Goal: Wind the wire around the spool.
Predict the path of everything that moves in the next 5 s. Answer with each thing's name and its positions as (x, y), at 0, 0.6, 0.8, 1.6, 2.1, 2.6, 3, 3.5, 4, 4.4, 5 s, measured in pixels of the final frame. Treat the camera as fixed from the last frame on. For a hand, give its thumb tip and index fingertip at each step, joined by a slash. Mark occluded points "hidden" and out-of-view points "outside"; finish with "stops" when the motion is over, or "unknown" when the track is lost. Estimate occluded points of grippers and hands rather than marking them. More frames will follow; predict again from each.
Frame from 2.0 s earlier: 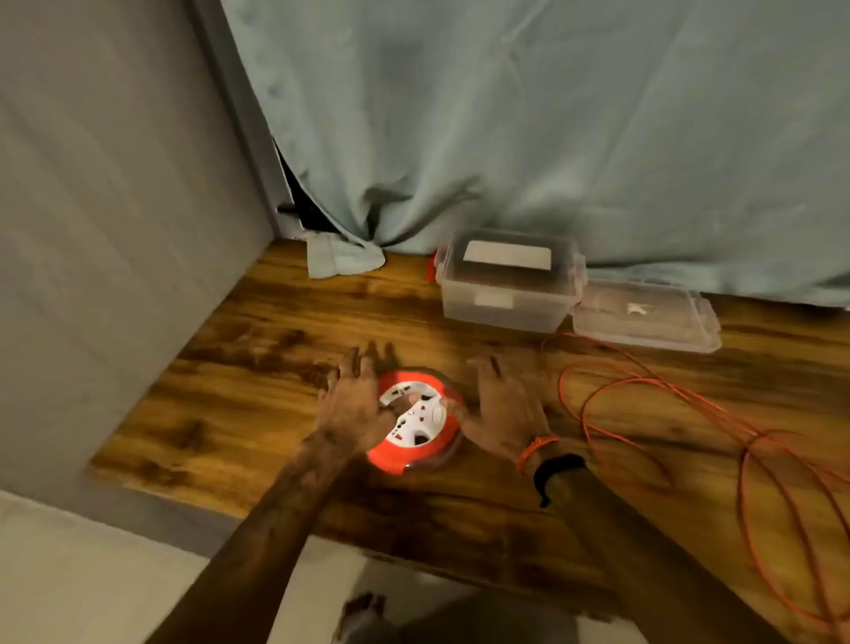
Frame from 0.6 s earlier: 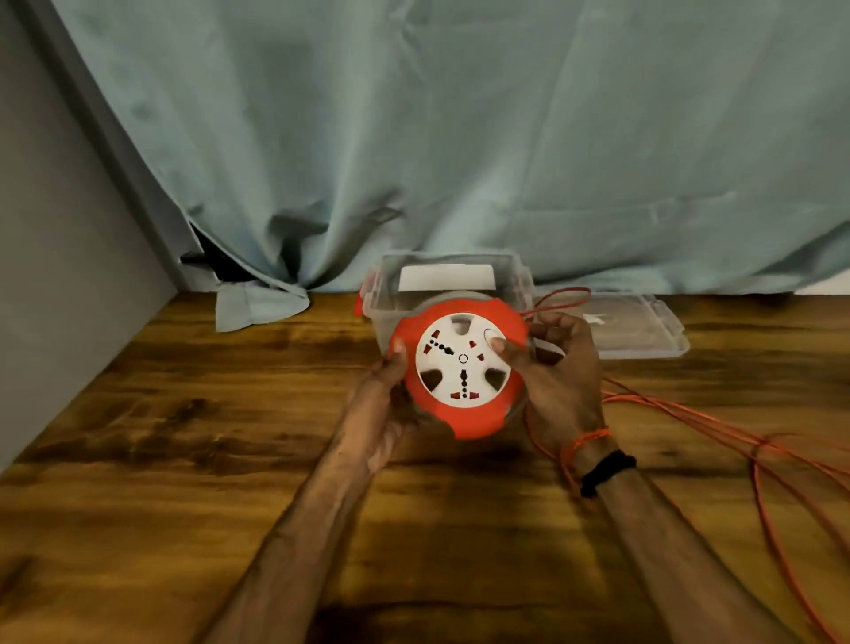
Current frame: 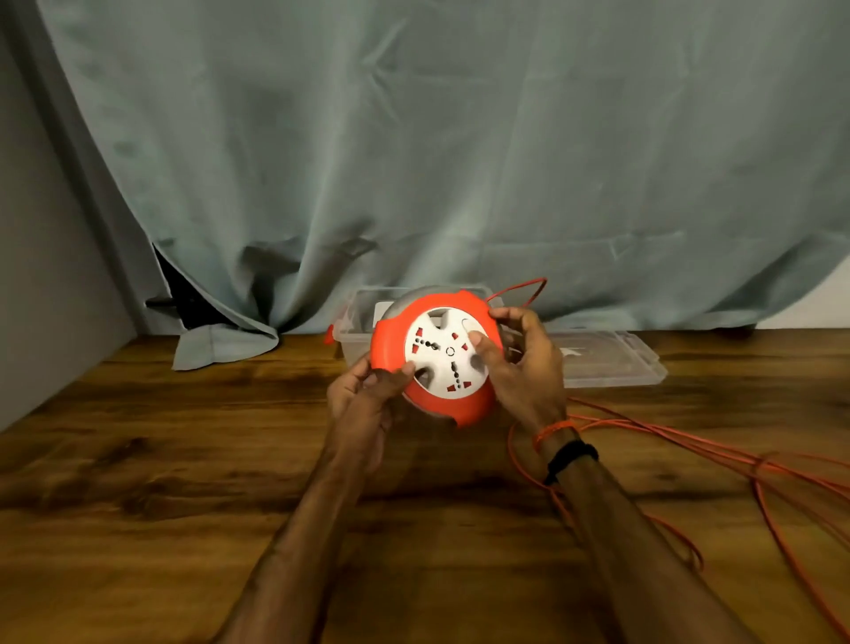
orange and white extension cord reel: (442, 355) (444, 350) (442, 350) (452, 348) (445, 349) (451, 355) (441, 355) (457, 363) (445, 357) (438, 355) (460, 360)
left hand: (415, 372)/(406, 347) (427, 365)/(410, 335) (427, 369)/(407, 335) (440, 378)/(412, 340) (427, 376)/(404, 343) (438, 380)/(413, 344) (423, 376)/(410, 348) (440, 383)/(418, 343) (429, 376)/(419, 346) (417, 370)/(410, 342) (438, 375)/(425, 340)
right hand: (474, 332)/(494, 313) (444, 371)/(456, 314) (439, 373)/(452, 312) (469, 329)/(496, 342) (441, 380)/(447, 316) (454, 339)/(486, 336) (449, 389)/(440, 325) (446, 346)/(490, 339) (450, 391)/(451, 332) (464, 394)/(438, 337) (441, 366)/(477, 319)

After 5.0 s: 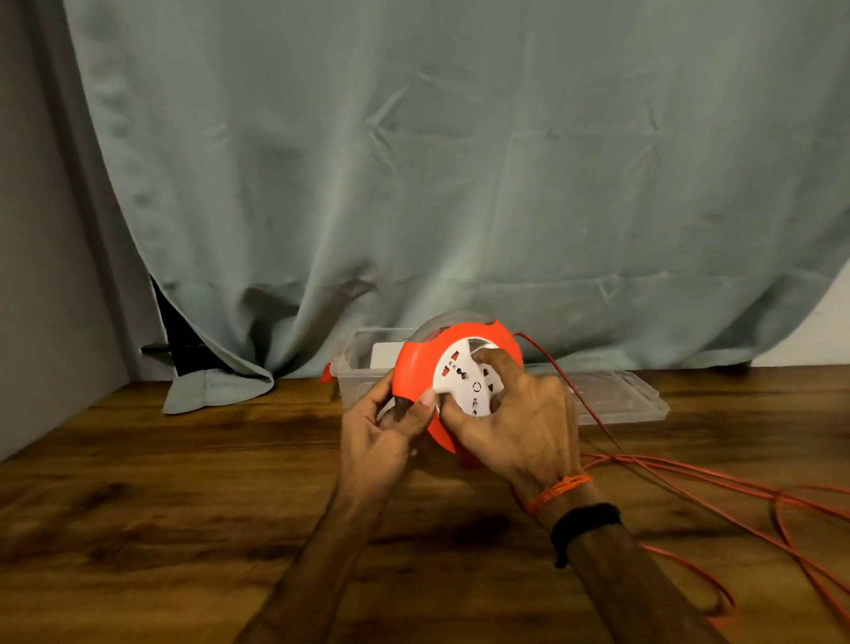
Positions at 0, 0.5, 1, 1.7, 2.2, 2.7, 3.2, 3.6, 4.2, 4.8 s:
orange and white extension cord reel: (458, 386) (443, 381) (453, 385) (443, 383) (446, 390) (451, 391) (441, 390) (447, 398) (460, 398) (440, 397)
long orange cable: (708, 479) (713, 484) (714, 483) (715, 486) (712, 484) (723, 478) (720, 480) (721, 484) (715, 493) (714, 496)
left hand: (437, 399)/(422, 368) (415, 400)/(402, 383) (429, 407)/(411, 379) (419, 403)/(408, 380) (420, 406)/(400, 378) (422, 410)/(408, 385) (415, 407)/(399, 386) (421, 411)/(404, 385) (434, 416)/(417, 387) (415, 406)/(405, 392)
right hand: (440, 391)/(474, 346) (442, 403)/(459, 347) (438, 400)/(463, 342) (463, 420)/(446, 353) (458, 429)/(438, 366) (448, 384)/(481, 363) (457, 428)/(442, 361) (456, 432)/(439, 370) (459, 372)/(491, 388) (453, 432)/(438, 368)

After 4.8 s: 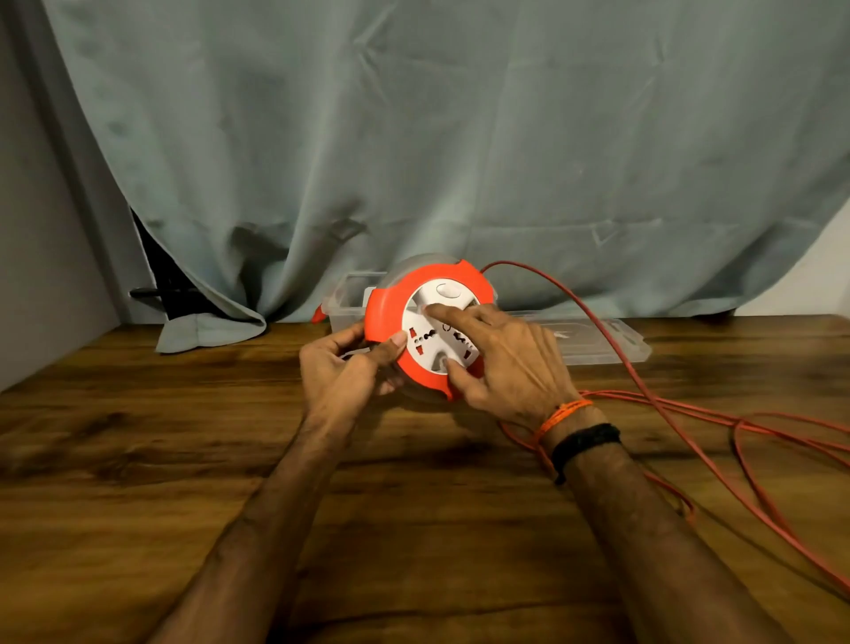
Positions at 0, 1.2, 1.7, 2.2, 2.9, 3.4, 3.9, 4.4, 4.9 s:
orange and white extension cord reel: (430, 328) (432, 332) (440, 332) (450, 333) (432, 331) (449, 336) (445, 336) (435, 334) (446, 340)
left hand: (405, 336)/(396, 324) (406, 340)/(392, 324) (415, 339)/(398, 321) (426, 346)/(406, 321) (410, 339)/(394, 322) (426, 344)/(408, 321) (421, 343)/(404, 325) (411, 341)/(396, 326) (422, 346)/(402, 325)
right hand: (442, 360)/(429, 300) (453, 367)/(433, 319) (449, 362)/(424, 305) (442, 309)/(481, 317) (446, 365)/(423, 309) (433, 325)/(475, 306) (442, 314)/(479, 311) (447, 369)/(425, 307) (431, 332)/(471, 310)

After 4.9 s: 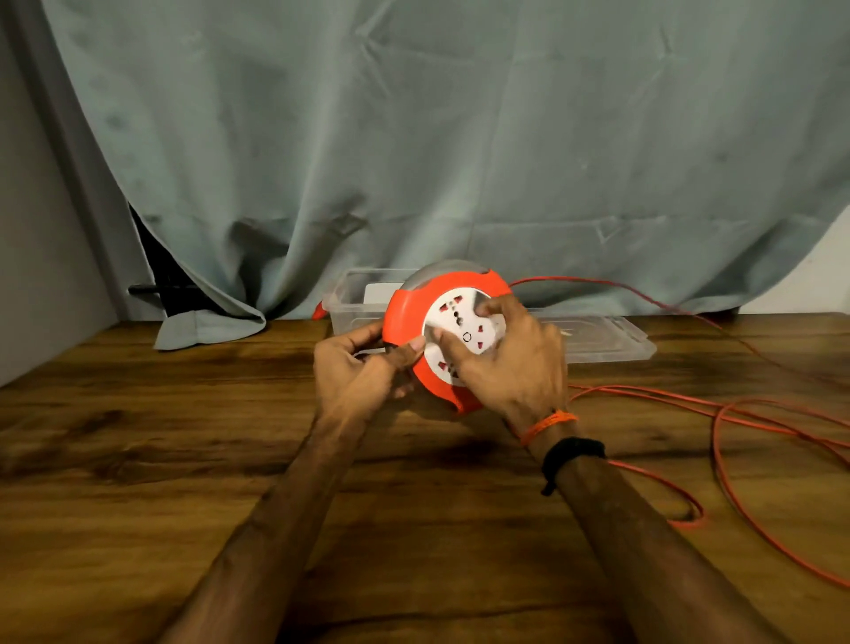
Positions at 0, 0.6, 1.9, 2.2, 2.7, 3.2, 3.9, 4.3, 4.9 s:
right hand: (434, 328)/(474, 306) (443, 331)/(475, 300) (452, 349)/(477, 371) (448, 320)/(481, 308) (445, 364)/(430, 296) (436, 360)/(450, 299) (441, 339)/(470, 303) (446, 365)/(421, 300) (443, 321)/(479, 321)

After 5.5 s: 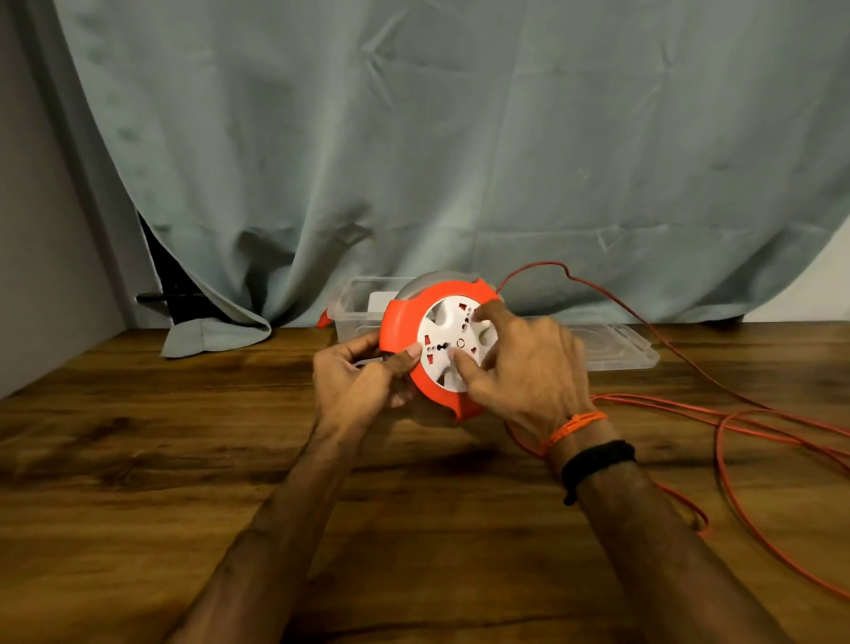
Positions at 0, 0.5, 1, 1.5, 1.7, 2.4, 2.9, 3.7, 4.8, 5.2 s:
orange and white extension cord reel: (444, 345) (451, 354) (460, 355) (445, 351) (441, 353) (455, 363) (448, 351) (448, 357) (443, 354) (450, 359)
left hand: (420, 347)/(401, 331) (429, 355)/(412, 333) (436, 357)/(420, 336) (424, 352)/(407, 335) (421, 354)/(404, 337) (432, 359)/(412, 336) (424, 355)/(407, 335) (428, 357)/(415, 338) (421, 354)/(408, 337) (430, 358)/(414, 336)
right hand: (449, 347)/(473, 310) (443, 376)/(439, 307) (460, 319)/(472, 361) (452, 354)/(478, 324) (444, 374)/(444, 311) (436, 353)/(470, 323) (443, 341)/(480, 333) (447, 383)/(430, 319) (445, 382)/(431, 313) (450, 385)/(434, 320)

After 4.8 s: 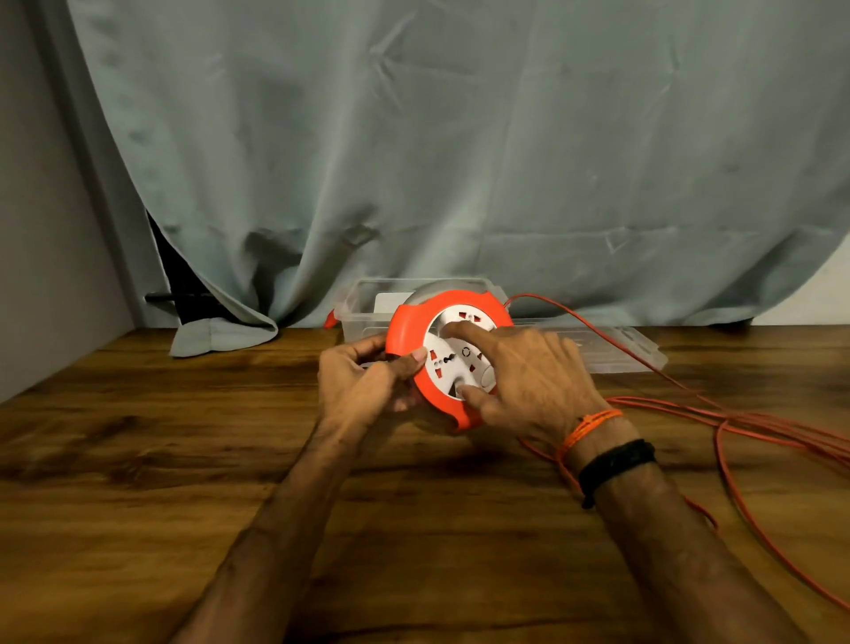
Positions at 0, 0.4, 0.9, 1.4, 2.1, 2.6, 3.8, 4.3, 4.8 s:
orange and white extension cord reel: (450, 355) (458, 360) (461, 359) (445, 355) (459, 364) (457, 359) (461, 368) (450, 358) (449, 361)
long orange cable: (708, 416) (707, 416) (708, 415) (706, 413) (709, 415) (709, 414) (705, 415) (736, 422) (729, 421)
right hand: (452, 383)/(439, 313) (457, 385)/(442, 320) (466, 325)/(469, 375) (447, 373)/(454, 310) (438, 354)/(472, 322) (455, 341)/(481, 357) (458, 344)/(490, 354) (451, 362)/(475, 311) (458, 378)/(431, 326)

